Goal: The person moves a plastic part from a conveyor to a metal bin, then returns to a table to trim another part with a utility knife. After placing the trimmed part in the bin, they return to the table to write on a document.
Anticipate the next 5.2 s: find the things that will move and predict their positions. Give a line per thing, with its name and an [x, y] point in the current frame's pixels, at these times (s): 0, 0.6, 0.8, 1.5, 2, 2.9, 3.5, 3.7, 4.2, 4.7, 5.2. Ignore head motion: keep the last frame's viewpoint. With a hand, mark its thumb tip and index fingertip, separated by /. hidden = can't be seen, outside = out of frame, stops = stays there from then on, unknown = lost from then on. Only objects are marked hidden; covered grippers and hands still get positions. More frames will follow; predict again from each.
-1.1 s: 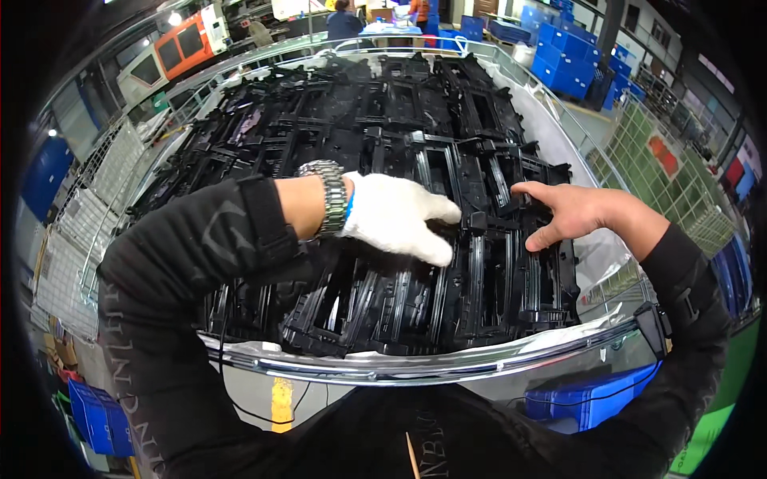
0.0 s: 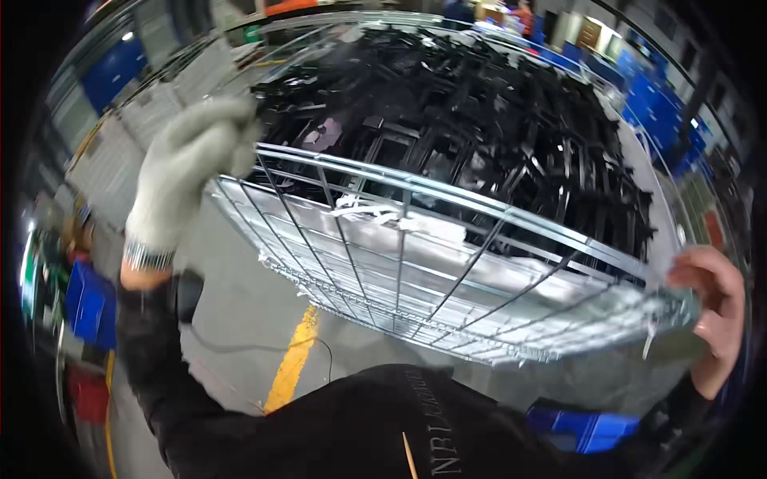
left hand: [222, 141]/[238, 120] [205, 299]/[213, 293] [251, 320]/[255, 320] [420, 382]/[421, 382] outside unknown
right hand: [693, 328]/[682, 248] [337, 332]/[343, 328] [308, 333]/[314, 328] outside unknown

